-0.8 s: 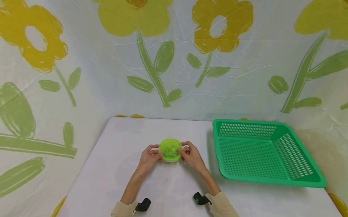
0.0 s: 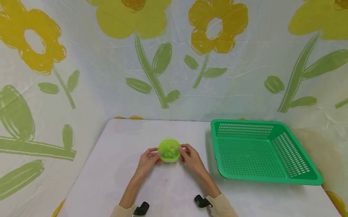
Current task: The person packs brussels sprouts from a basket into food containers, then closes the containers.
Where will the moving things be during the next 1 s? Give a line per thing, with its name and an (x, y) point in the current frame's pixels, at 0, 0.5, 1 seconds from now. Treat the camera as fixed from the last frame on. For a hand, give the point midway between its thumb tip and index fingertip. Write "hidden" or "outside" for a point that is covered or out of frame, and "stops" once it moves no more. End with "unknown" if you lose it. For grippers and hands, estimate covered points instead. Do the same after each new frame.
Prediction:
right hand: (179, 148) (183, 147) (187, 145)

